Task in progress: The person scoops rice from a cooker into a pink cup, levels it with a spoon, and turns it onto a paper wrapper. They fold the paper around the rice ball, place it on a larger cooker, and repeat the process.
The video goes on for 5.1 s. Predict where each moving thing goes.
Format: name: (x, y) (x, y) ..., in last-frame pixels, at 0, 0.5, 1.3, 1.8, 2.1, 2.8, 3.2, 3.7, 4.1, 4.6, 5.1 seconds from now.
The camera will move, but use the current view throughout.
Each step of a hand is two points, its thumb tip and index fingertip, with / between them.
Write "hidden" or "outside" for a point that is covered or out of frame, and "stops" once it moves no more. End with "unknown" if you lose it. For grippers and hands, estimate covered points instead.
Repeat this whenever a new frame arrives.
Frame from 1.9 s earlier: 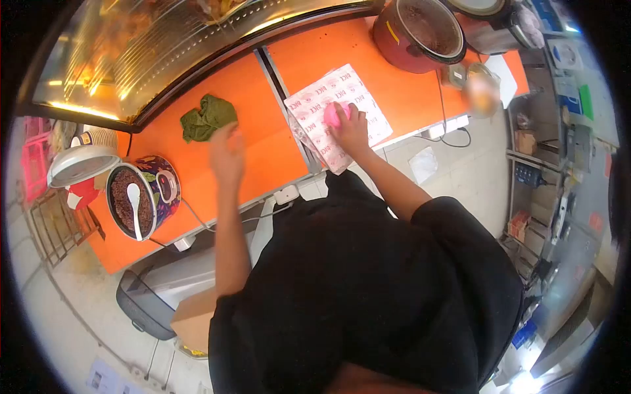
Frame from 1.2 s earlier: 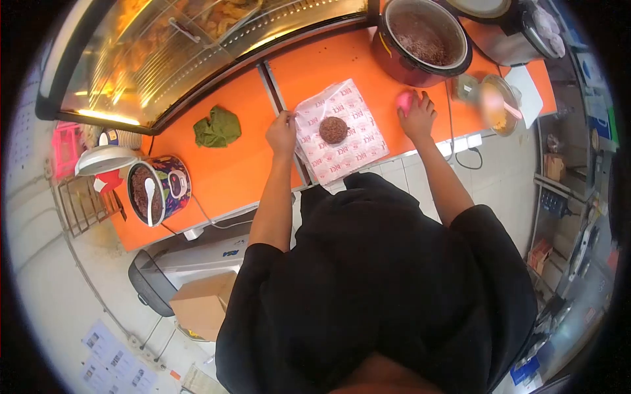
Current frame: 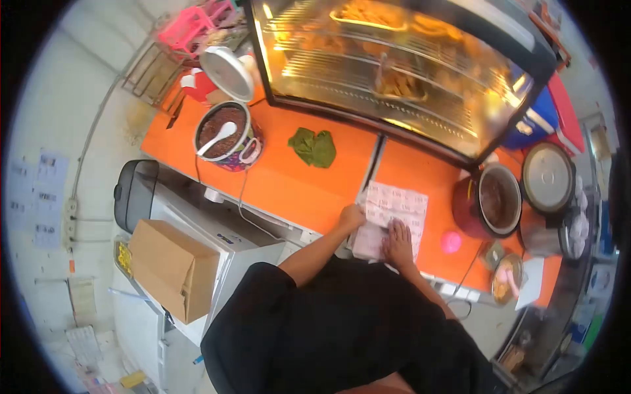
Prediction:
printed paper rice wrapper: (383, 227) (385, 217) (390, 218) (391, 221) (389, 217) (397, 221) (454, 237) (533, 258) (582, 226) hidden hidden
left hand: (365, 213)/(361, 215) (357, 213)/(356, 218) (378, 215)/(380, 210) (376, 227)/(381, 218) (377, 218)/(375, 209) (400, 225)/(405, 215) (438, 245)/(453, 232) (526, 251)/(543, 229) (476, 233)/(484, 216) (431, 222)/(430, 207) (288, 187)/(287, 179)
right hand: (384, 242)/(392, 222) (394, 233)/(396, 228) (408, 220)/(407, 217) (408, 232)/(410, 224) (404, 222)/(406, 218) (409, 217)/(408, 213) (451, 234)/(457, 224) (544, 250)/(537, 238) (596, 217)/(592, 228) (543, 240)/(541, 238) (446, 243)/(460, 230)

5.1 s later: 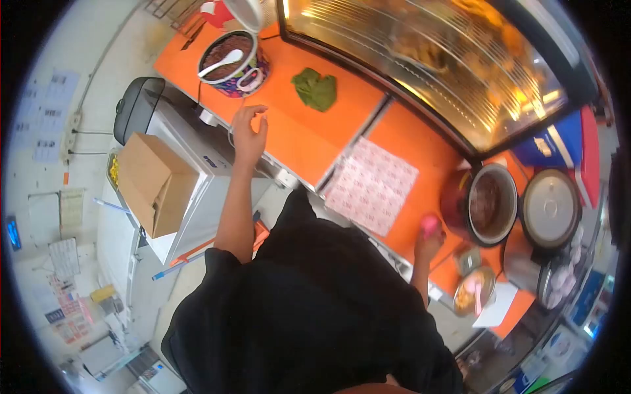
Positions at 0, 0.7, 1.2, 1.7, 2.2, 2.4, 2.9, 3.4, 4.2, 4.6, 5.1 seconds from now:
pink plastic cup: (430, 226) (237, 39) (226, 43) (230, 59) (228, 49) (234, 44) (228, 56) (225, 43) (219, 51) (226, 48) (335, 143)
white rice spoon: (226, 60) (218, 59) (201, 74) (207, 72) (197, 79) (203, 78) (200, 72) (203, 39) (229, 52) (211, 44) (228, 60)
left hand: (264, 116)/(265, 108) (202, 68)/(198, 64) (192, 83)/(201, 85) (194, 79)/(206, 78) (186, 86)/(193, 83) (192, 85)/(198, 82) (187, 82)/(192, 79) (181, 55)/(184, 44) (204, 63)/(211, 50) (185, 53)/(191, 45) (246, 72)/(250, 62)
right hand: (423, 227)/(441, 219) (224, 47)/(234, 33) (227, 48)/(225, 37) (225, 63)/(233, 58) (229, 52)/(224, 42) (230, 50)/(231, 39) (221, 52)/(228, 56) (217, 46)/(221, 40) (220, 37)/(213, 43) (230, 33)/(221, 39) (344, 139)/(330, 129)

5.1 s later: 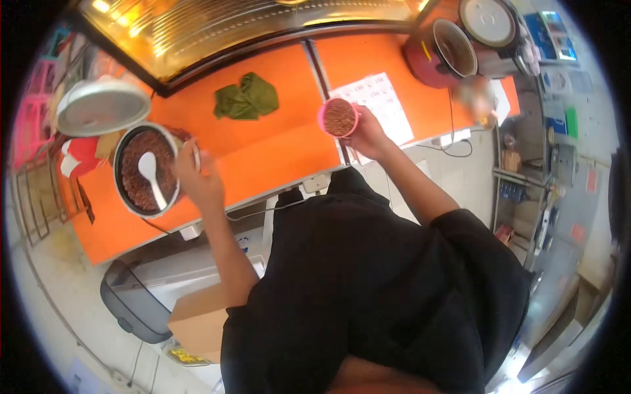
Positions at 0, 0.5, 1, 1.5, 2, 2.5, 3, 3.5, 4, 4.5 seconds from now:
pink plastic cup: (338, 117) (393, 107) (428, 97) (434, 99) stops
printed paper rice wrapper: (377, 108) (377, 108) (387, 116) (389, 110) (382, 121) (379, 129) (390, 118) (380, 112) (385, 120) (370, 119)
left hand: (206, 153)/(195, 141) (344, 95)/(340, 85) (354, 97)/(349, 94) (370, 131)/(374, 125) (349, 122)/(351, 112) (368, 144)/(363, 148) (401, 117)/(395, 108) (367, 118)/(363, 109) (378, 135)/(377, 123) (365, 121)/(353, 115)
right hand: (352, 106)/(328, 111) (385, 120)/(389, 101) (440, 98)/(431, 101) (410, 116)/(408, 100) (394, 142)/(390, 120) (392, 142)/(389, 120) (393, 120)/(391, 119) (394, 105)/(391, 99) (397, 121)/(392, 112) (377, 115)/(376, 111)

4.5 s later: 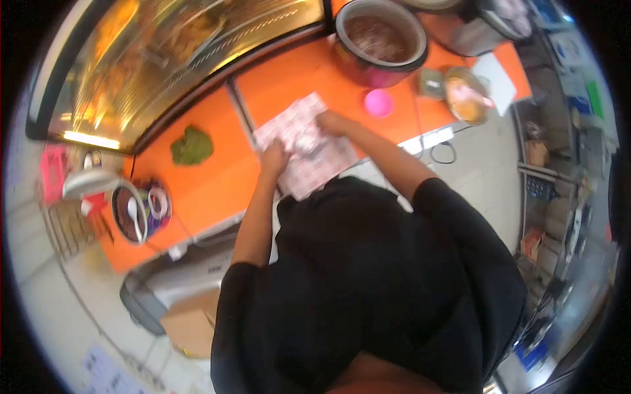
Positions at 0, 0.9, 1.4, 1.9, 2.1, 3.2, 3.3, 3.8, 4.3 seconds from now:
pink plastic cup: (379, 102) (379, 102) (379, 102) (379, 102) (379, 102) (376, 104) (377, 103) (175, 187) (112, 232)
white rice spoon: (133, 214) (133, 214) (133, 214) (133, 214) (133, 214) (133, 214) (133, 214) (129, 211) (133, 264)
printed paper rice wrapper: (306, 143) (313, 178) (370, 191) (530, 48) (534, 18) hidden hidden hidden hidden
left hand: (292, 149)/(282, 145) (308, 181)/(315, 168) (353, 201)/(362, 176) (423, 85)/(416, 53) (362, 103)/(347, 83) (191, 209)/(180, 207) (154, 230)/(148, 228) (135, 218)/(131, 221) (136, 263)/(140, 261)
right hand: (320, 135)/(320, 130) (318, 159)/(312, 158) (349, 212)/(344, 157) (551, 49)/(536, 39) (544, 14)/(544, 17) (375, 104)/(381, 99) (382, 105)/(381, 94) (180, 185)/(184, 167) (116, 220)/(109, 226)

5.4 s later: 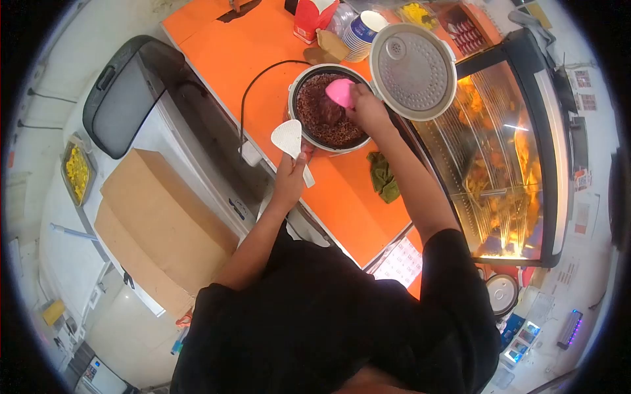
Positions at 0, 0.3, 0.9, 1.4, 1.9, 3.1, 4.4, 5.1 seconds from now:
pink plastic cup: (340, 93) (330, 105) (330, 102) (335, 105) (358, 110) (408, 202) (432, 306) (432, 306)
white rice spoon: (290, 143) (292, 141) (282, 134) (276, 128) (339, 87) (324, 96) stops
left hand: (302, 152)/(302, 141) (305, 153)/(307, 144) (293, 147)/(292, 138) (289, 144)/(287, 138) (337, 109)/(338, 80) (340, 93)/(332, 78) (415, 256)/(417, 253) (399, 269)/(404, 271)
right hand: (346, 111)/(351, 97) (334, 118)/(341, 110) (335, 118)/(343, 105) (347, 105)/(343, 109) (359, 130)/(352, 105) (412, 201)/(402, 190) (429, 309)/(423, 307) (392, 289)/(405, 278)

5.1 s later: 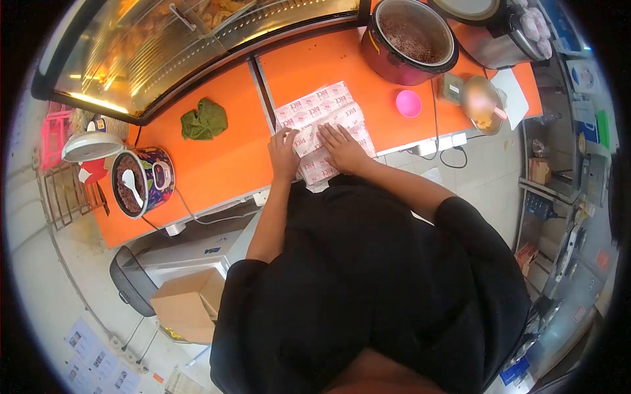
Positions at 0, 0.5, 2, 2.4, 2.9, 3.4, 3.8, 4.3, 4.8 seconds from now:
printed paper rice wrapper: (320, 136) (316, 141) (320, 133) (324, 138) (321, 135) (326, 142) (353, 141) (443, 107) (539, 34)
left hand: (295, 143)/(298, 138) (295, 139)/(295, 137) (307, 135)/(301, 126) (311, 151)/(312, 139) (309, 145)/(304, 137) (310, 150)/(317, 136) (350, 149)/(352, 132) (461, 107)/(472, 69) (417, 85)/(410, 64)
right hand: (329, 157)/(320, 134) (333, 161)/(326, 137) (338, 122)/(335, 116) (344, 133)/(340, 128) (341, 125)/(337, 121) (336, 142)/(331, 137) (359, 134)/(362, 132) (471, 121)/(459, 78) (555, 35)/(557, 46)

